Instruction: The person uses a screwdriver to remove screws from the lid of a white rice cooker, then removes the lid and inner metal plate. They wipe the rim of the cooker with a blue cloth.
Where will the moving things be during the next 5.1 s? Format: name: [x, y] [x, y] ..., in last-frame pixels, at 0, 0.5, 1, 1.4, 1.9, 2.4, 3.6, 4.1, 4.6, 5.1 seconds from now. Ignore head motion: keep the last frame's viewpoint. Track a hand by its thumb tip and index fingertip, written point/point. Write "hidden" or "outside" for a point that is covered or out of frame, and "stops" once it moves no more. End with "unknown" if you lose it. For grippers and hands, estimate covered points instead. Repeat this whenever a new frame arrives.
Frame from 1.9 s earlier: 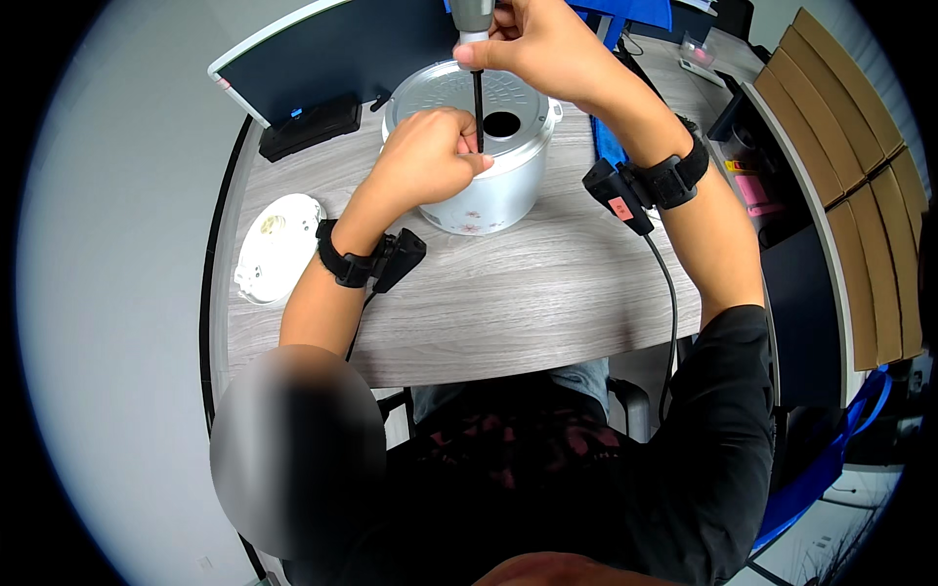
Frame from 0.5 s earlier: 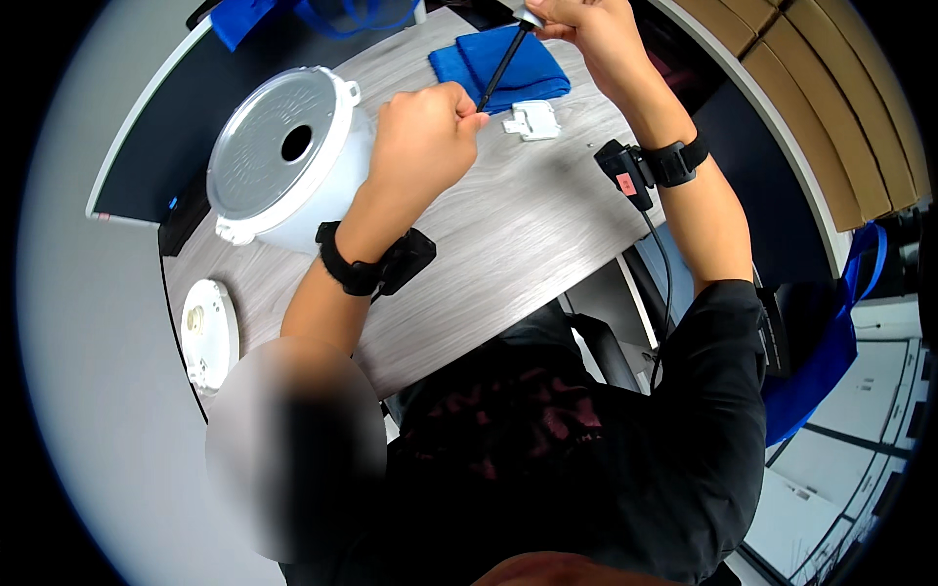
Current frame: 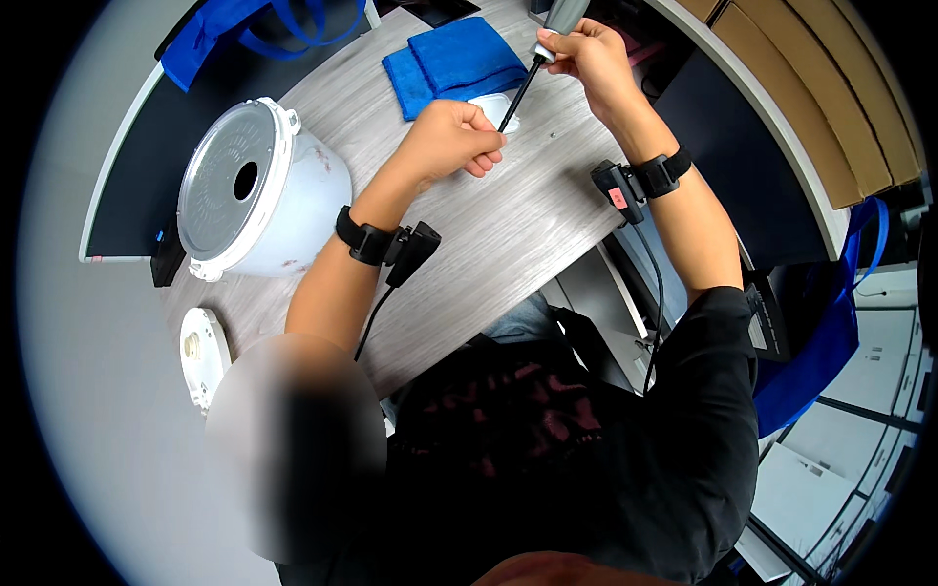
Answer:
gray-handled screwdriver: [542, 54] [557, 44] [547, 74] [535, 73] [533, 73] [448, 78] [286, 159] [290, 168] [304, 116] [183, 142]
white rice cooker: [267, 190] [267, 190] [267, 190] [267, 190] [267, 190] [267, 190] [269, 194] [271, 195] [284, 181] [301, 163]
left hand: [500, 137]/[493, 141] [486, 162]/[484, 159] [505, 149]/[504, 145] [505, 144]/[500, 145] [510, 148]/[494, 140] [420, 200]/[415, 183] [260, 266]/[215, 236] [236, 264]/[184, 223] [275, 243]/[241, 227] [240, 195]/[251, 176]
right hand: [535, 32]/[548, 38] [541, 29]/[555, 22] [529, 68]/[546, 52] [518, 74]/[536, 53] [514, 73]/[533, 49] [419, 70]/[435, 39] [258, 161]/[256, 127] [261, 171]/[261, 137] [263, 110]/[268, 86] [153, 137]/[162, 105]

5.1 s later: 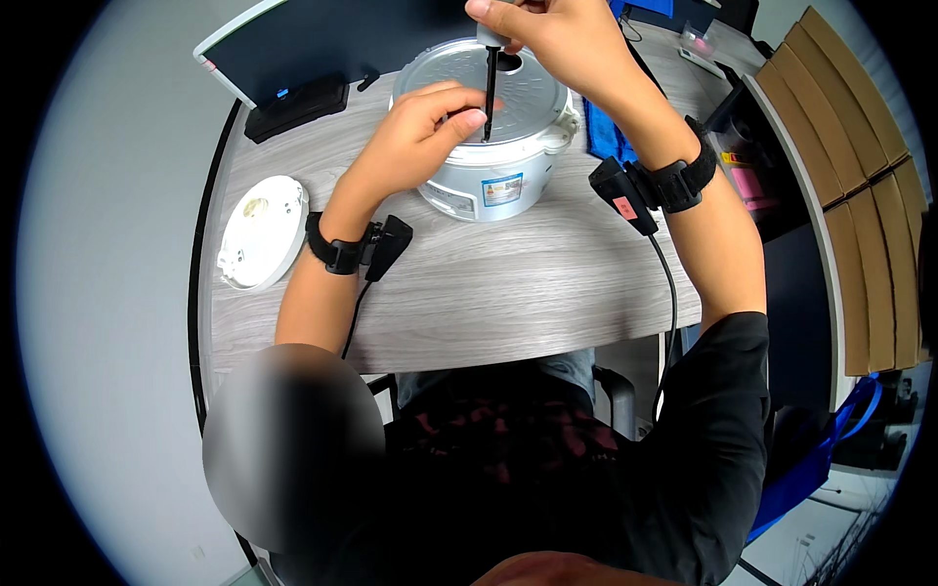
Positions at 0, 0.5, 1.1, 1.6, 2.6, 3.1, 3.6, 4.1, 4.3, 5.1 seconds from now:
gray-handled screwdriver: [492, 37] [508, 40] [521, 45] [537, 32] [543, 26] [545, 23] [545, 32] [555, 32] [547, 25] [677, 99]
small screw: [485, 142] [485, 142] [485, 142] hidden hidden hidden hidden hidden hidden [611, 153]
left hand: [483, 117]/[494, 110] [504, 127]/[506, 121] [514, 117]/[523, 117] [529, 142]/[514, 129] [521, 148]/[505, 135] [519, 145]/[502, 135] [525, 144]/[506, 135] [532, 142]/[501, 133] [533, 141]/[500, 133] [627, 171]/[611, 166]
right hand: [474, 6]/outside [487, 7]/outside [517, 27]/outside [507, 37]/[509, 1] [517, 37]/outside [514, 19]/outside [525, 32]/outside [532, 21]/outside [530, 19]/outside [713, 55]/[714, 51]

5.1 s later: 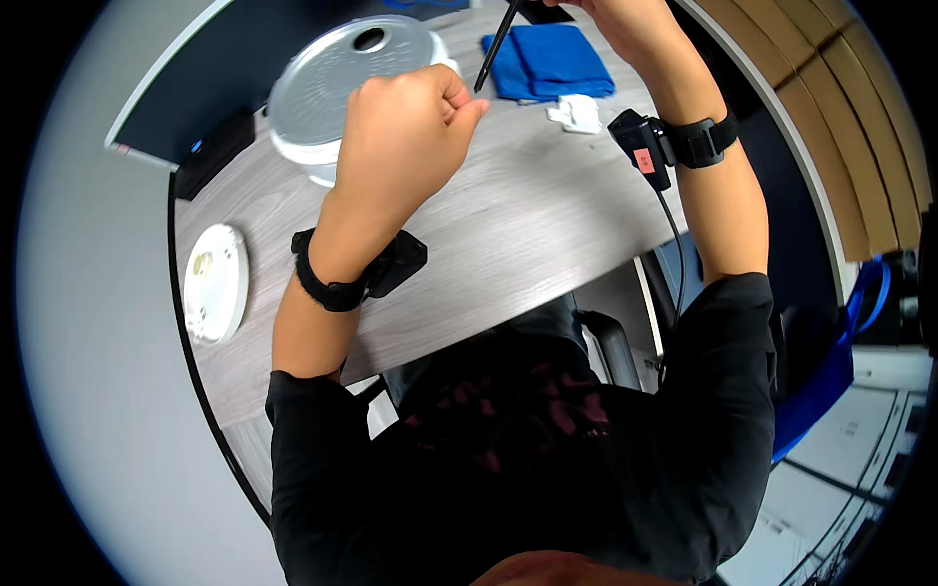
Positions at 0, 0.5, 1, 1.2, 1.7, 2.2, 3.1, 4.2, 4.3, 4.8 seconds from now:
gray-handled screwdriver: [510, 15] [689, 114] [673, 137] [663, 131] [491, 103] [421, 106] [430, 79] [351, 15] [350, 16] [339, 16]
small screw: [473, 100] [585, 162] hidden hidden hidden hidden hidden hidden hidden hidden
left hand: [481, 111]/[461, 113] [580, 167]/[573, 159] [592, 168]/[583, 160] [586, 165]/[584, 151] [360, 225]/[356, 198] [312, 162]/[294, 123] [400, 147]/[353, 121] [376, 89]/[385, 86] stops
right hand: outside [687, 99]/[694, 93] [666, 124]/[678, 118] [659, 117]/[669, 109] [468, 113]/[467, 72] [397, 97]/[393, 67] [406, 64]/[406, 46] outside outside [318, 23]/outside

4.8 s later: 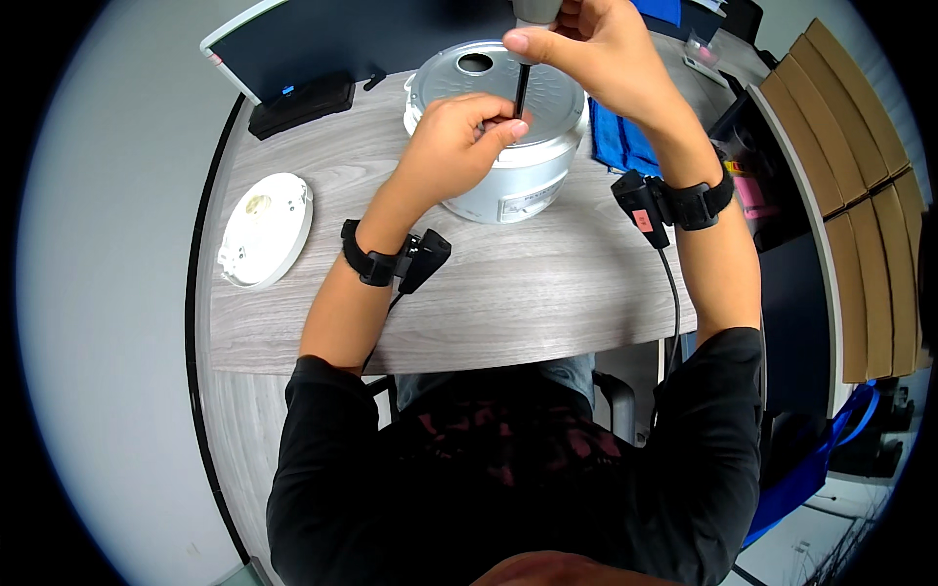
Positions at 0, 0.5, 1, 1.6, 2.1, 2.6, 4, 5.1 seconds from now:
left hand: [523, 126]/[526, 116] [522, 113]/[526, 112] [531, 116]/[524, 121] [531, 120]/[513, 126] [528, 120]/[526, 118] [525, 144]/[517, 130] [499, 145]/[495, 136] [498, 145]/[491, 131]
right hand: [510, 39]/outside [513, 37]/[502, 12] [514, 19]/outside [518, 36]/[531, 24] [499, 40]/[501, 11] [510, 31]/[514, 1] [496, 27]/[504, 1] [496, 38]/[498, 10]

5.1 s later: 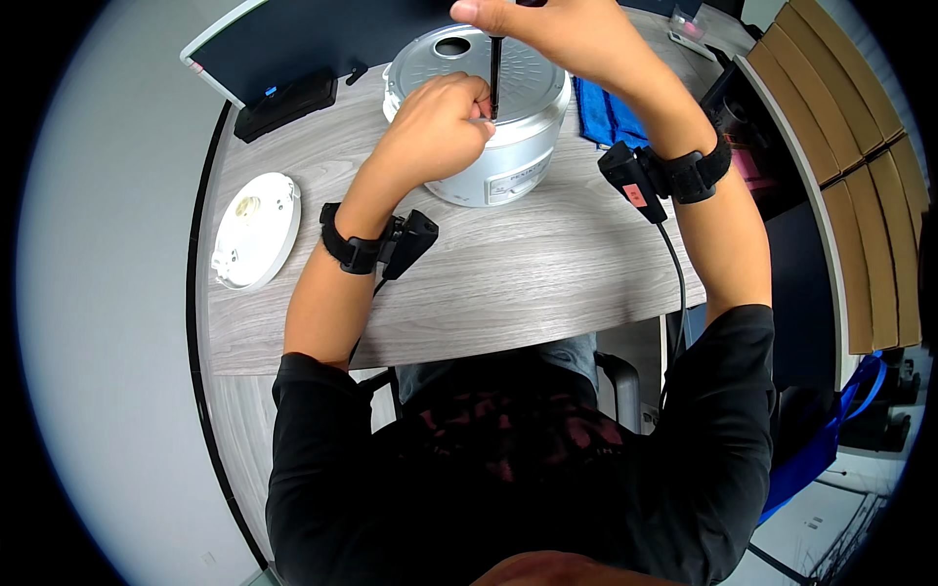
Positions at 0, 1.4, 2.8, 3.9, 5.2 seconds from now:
gray-handled screwdriver: [497, 21] [498, 24] [724, 213] [533, 151] [586, 117]
left hand: [483, 126]/[475, 114] [497, 127]/[486, 114] [652, 236]/[643, 228] [440, 172]/[433, 145] [490, 190]/[470, 149]
right hand: [470, 18]/outside outside [722, 202]/[733, 179] [510, 164]/[515, 123] [564, 100]/[569, 84]

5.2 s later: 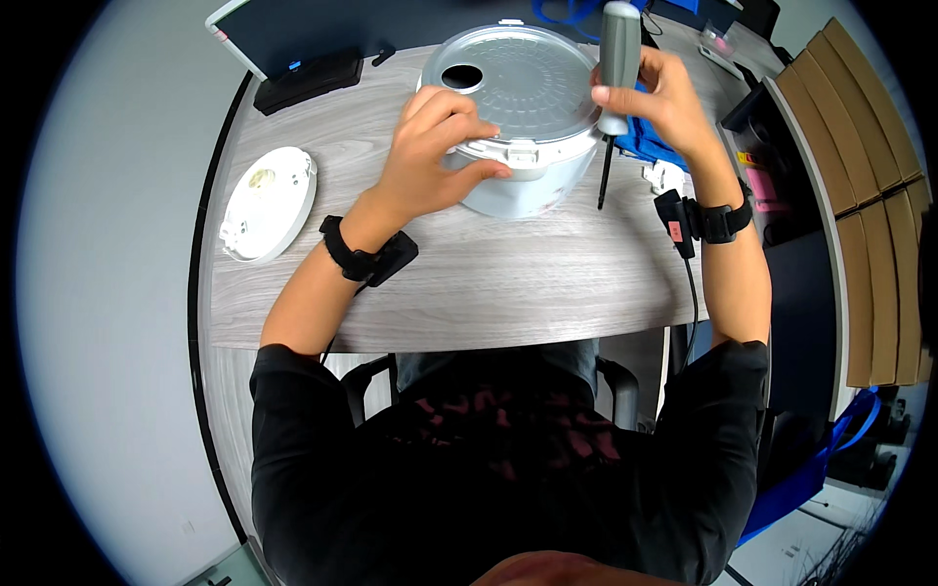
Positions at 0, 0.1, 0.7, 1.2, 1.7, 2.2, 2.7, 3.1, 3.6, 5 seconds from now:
gray-handled screwdriver: [613, 117] [613, 102] [575, 22] [572, 30] [569, 31] [563, 25] [570, 19] [574, 23] [574, 25] [606, 19]
left hand: [509, 179]/[495, 136] [524, 177]/[508, 134] [548, 108]/[563, 94] [548, 114]/[560, 101] [551, 105]/[555, 101] [559, 110]/[562, 99] [555, 111]/[544, 107] [555, 115]/[547, 111] [540, 133]/[537, 122] [552, 124]/[543, 116]
right hand: [593, 98]/[598, 83] [592, 77]/[600, 68] outside outside [555, 5]/outside [547, 9]/outside [546, 13]/outside [547, 3]/outside outside outside

